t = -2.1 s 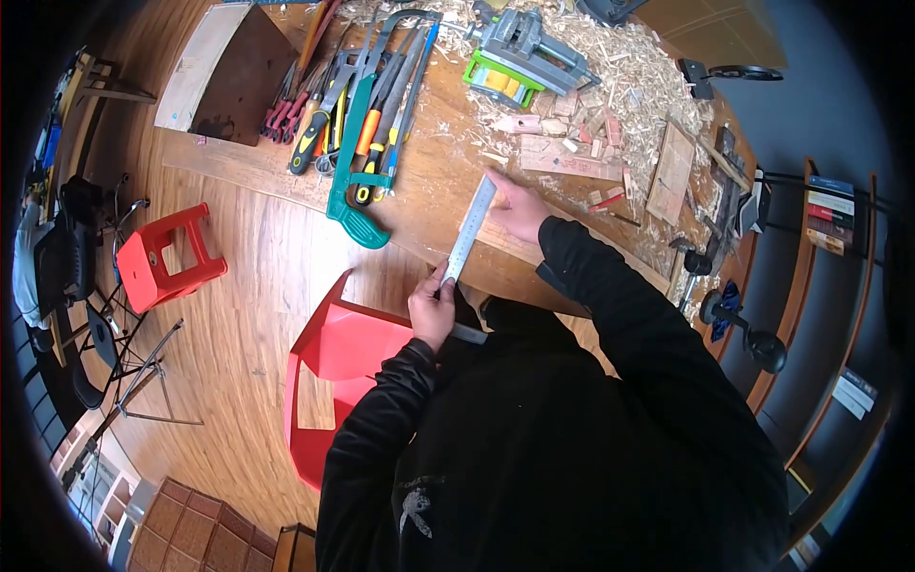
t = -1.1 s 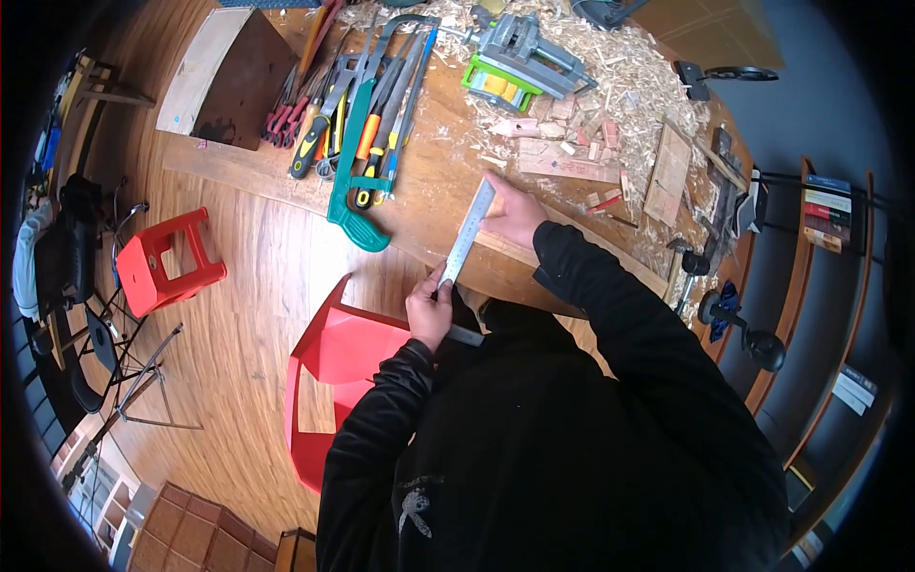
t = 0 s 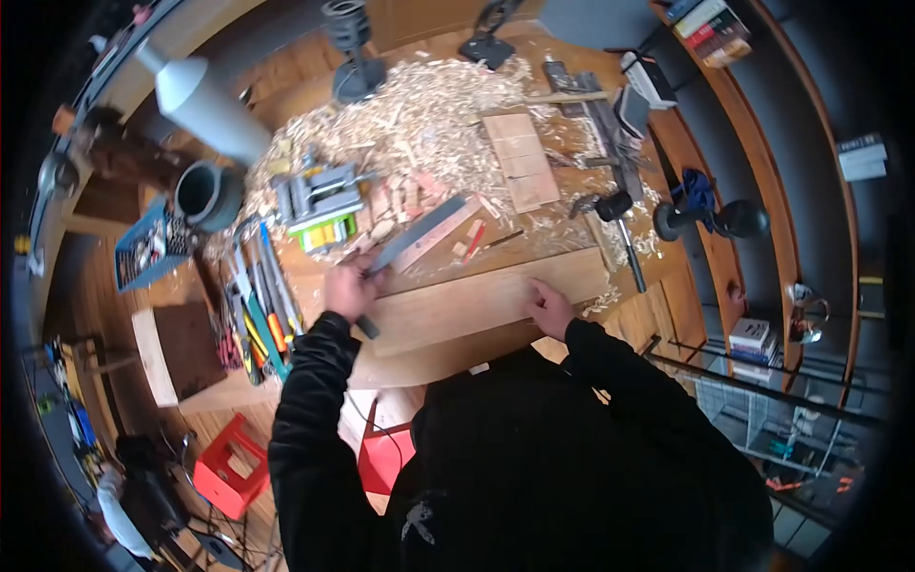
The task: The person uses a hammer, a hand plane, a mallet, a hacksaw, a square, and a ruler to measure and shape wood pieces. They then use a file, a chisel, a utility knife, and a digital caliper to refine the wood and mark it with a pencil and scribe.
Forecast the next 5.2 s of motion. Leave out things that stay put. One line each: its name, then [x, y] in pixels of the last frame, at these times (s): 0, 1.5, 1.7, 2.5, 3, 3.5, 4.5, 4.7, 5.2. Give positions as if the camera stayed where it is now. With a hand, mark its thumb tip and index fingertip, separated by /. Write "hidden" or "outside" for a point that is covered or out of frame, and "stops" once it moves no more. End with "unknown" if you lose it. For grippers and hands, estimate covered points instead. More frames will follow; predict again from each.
steel try square: [405, 240] [397, 262] [405, 259] [429, 241] [570, 200] [635, 156] [556, 93] [536, 93] [525, 103]
left hand: [380, 275]/[377, 253] [375, 301]/[357, 279] [361, 283]/[357, 258] [389, 283]/[383, 277] [556, 240]/[553, 233] [561, 254]/[555, 244] [503, 274]/[495, 272] [497, 282]/[489, 280] [498, 286]/[489, 284]
right hand: [523, 304]/[529, 282] [582, 279]/[594, 274] [586, 282]/[600, 275] [579, 283]/[582, 275] [562, 295]/[564, 280] [617, 213]/[619, 211] [567, 149]/[569, 142] [567, 142]/[566, 136] [563, 143]/[562, 133]

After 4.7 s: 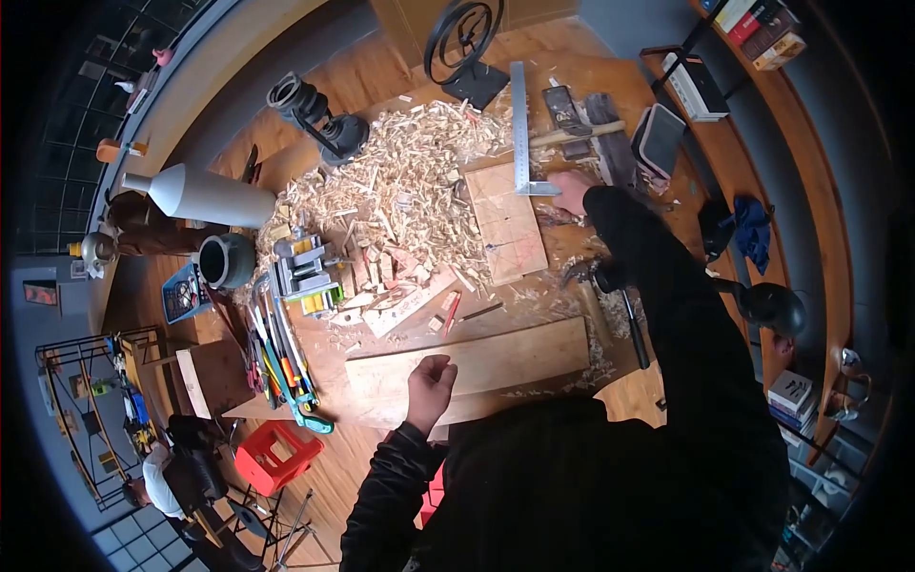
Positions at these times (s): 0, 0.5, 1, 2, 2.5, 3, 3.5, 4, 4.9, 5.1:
steel try square: [520, 140] [512, 150] [509, 156] [521, 137] [514, 177] [558, 223] [543, 158] [541, 136] [548, 131] [548, 131]
left hand: [452, 366]/[448, 361] [453, 371]/[448, 365] [456, 375]/[451, 369] [460, 375]/[457, 370] [464, 357]/[459, 353] [481, 351]/[478, 346] [471, 363]/[467, 357] [461, 369]/[458, 364] [357, 383]/[351, 378] [297, 397]/[281, 394]
right hand: [559, 199]/[559, 190] [559, 196]/[560, 182] [562, 202]/[567, 184] [570, 182]/[559, 172] [564, 230]/[557, 217] [604, 278]/[601, 270] [592, 199]/[589, 198] [575, 184]/[570, 171] [549, 225]/[545, 208] [528, 293]/[527, 281]

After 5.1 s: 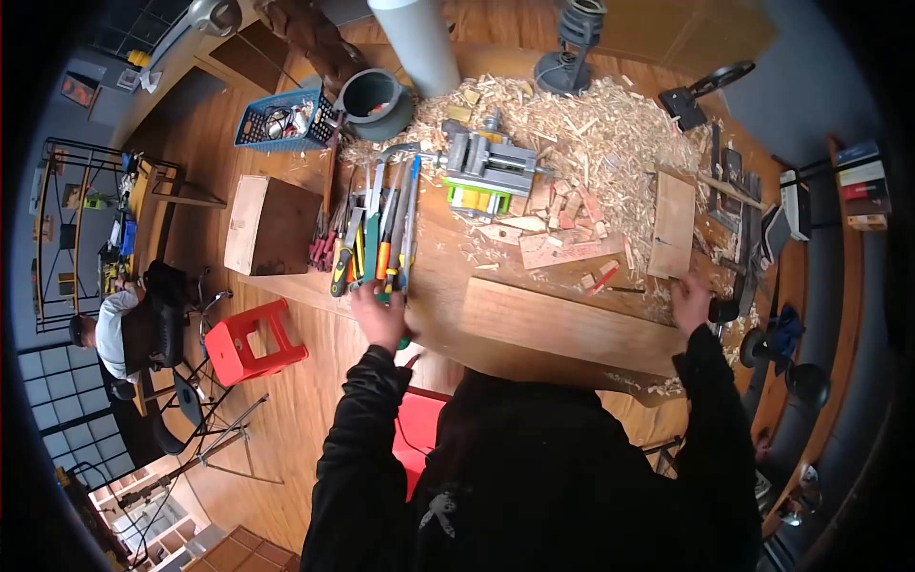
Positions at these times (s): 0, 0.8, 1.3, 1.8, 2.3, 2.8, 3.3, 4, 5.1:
green-handled hacksaw: [372, 240] [367, 244] [361, 234] [512, 216] [658, 353] [664, 381] [650, 381] stops
left hand: [394, 294]/[374, 281] [376, 317]/[373, 312] [365, 325]/[359, 332] [443, 310]/[432, 312] [568, 394]/[563, 383] [547, 347]/[548, 298] [533, 360]/[544, 308] [560, 370]/[581, 322] [578, 364]/[591, 320]
right hand: [677, 293]/[678, 282] [551, 336]/[553, 326] [512, 332]/[514, 323] [439, 318]/[451, 292] [595, 366]/[591, 366] [633, 427]/[625, 431] [622, 426]/[614, 434] [620, 427]/[616, 434] [616, 434]/[618, 432]

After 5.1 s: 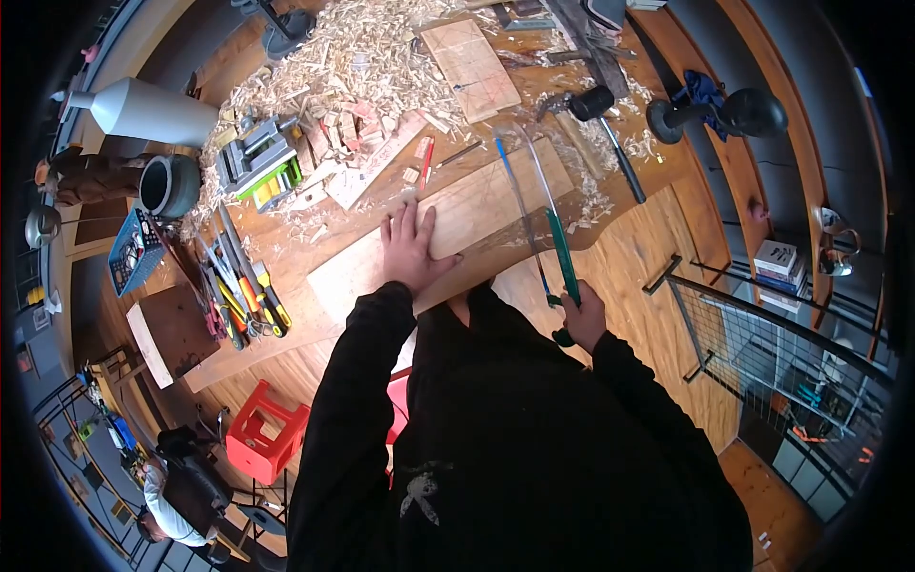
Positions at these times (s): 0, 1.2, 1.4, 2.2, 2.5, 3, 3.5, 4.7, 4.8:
green-handled hacksaw: [553, 223] [537, 193] [544, 191] [540, 204] [543, 211] [541, 214] stops
right hand: [561, 299]/[564, 295] [562, 278]/[568, 278] [560, 291]/[567, 287] [560, 302]/[571, 304] stops

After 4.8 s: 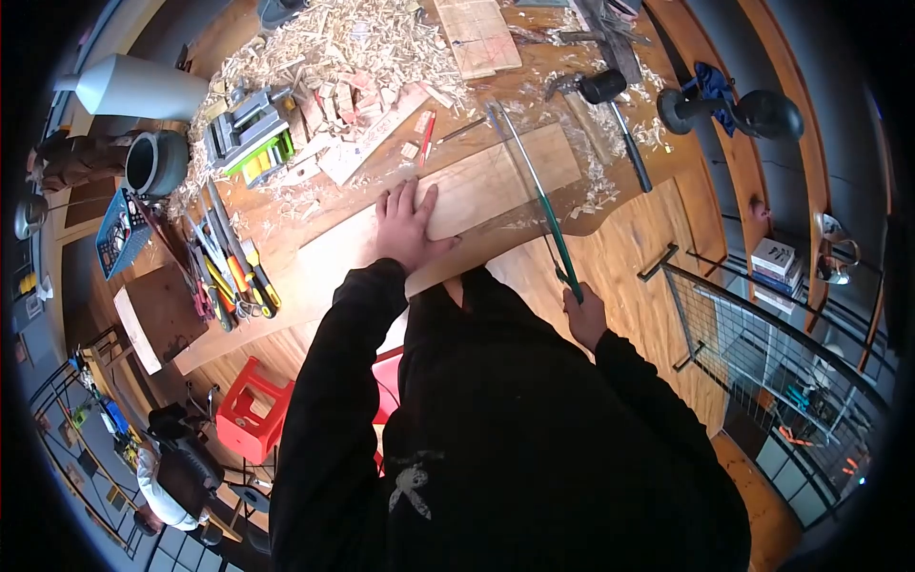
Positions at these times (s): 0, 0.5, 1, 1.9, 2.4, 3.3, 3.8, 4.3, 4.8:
green-handled hacksaw: [545, 202] [534, 177] [534, 177] [543, 202] [543, 200] [537, 181] [548, 209] stops
right hand: [564, 290]/[569, 298] [559, 271]/[564, 281] [561, 271]/[568, 281] [567, 292]/[573, 301] [567, 288]/[572, 296] [559, 279]/[565, 287] [567, 299]/[572, 307] stops

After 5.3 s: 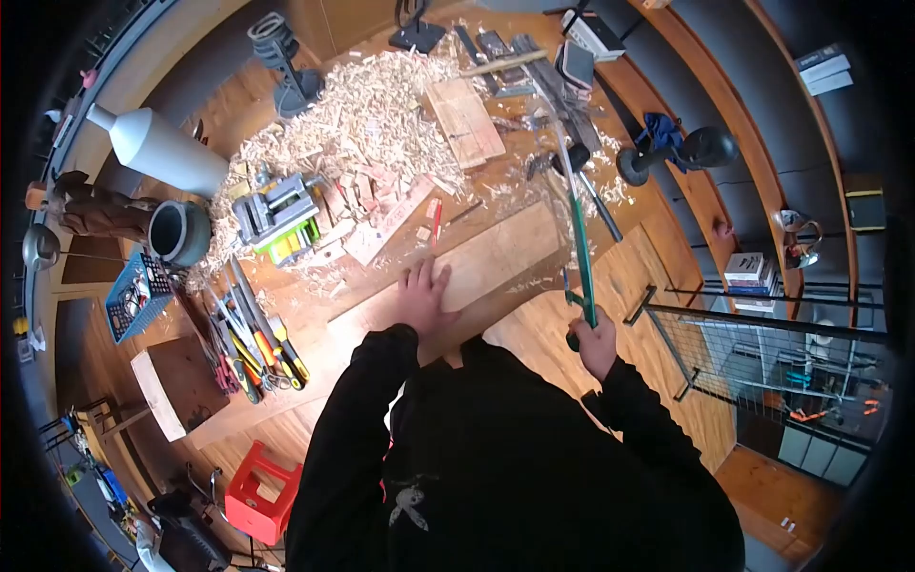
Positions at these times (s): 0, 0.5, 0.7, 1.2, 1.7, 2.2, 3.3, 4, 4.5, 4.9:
green-handled hacksaw: [576, 212] [522, 131] [481, 110] [494, 96] [495, 101] [467, 93] [446, 86] [447, 98] stops
short wide wooden board with a nail: [466, 122] [466, 122] [466, 122] [464, 122] [465, 120] [406, 145] [400, 158] [404, 158] [408, 160] [412, 162]
left hand: [456, 314]/[447, 266] [442, 326]/[437, 278] [446, 323]/[437, 276] [480, 164]/[452, 160] [485, 144]/[463, 149] [425, 164]/[424, 177] [426, 186]/[424, 197] [432, 186]/[427, 197] [432, 191]/[429, 202] [435, 191]/[432, 206]
right hand: [574, 321]/[579, 323] [543, 230]/[546, 240] [520, 189]/[530, 199] [529, 172]/[539, 182] [531, 177]/[543, 187] [499, 160]/[513, 170] [482, 144]/[493, 150] [483, 152]/[494, 153] [493, 148]/[507, 142] [497, 148]/[508, 140]

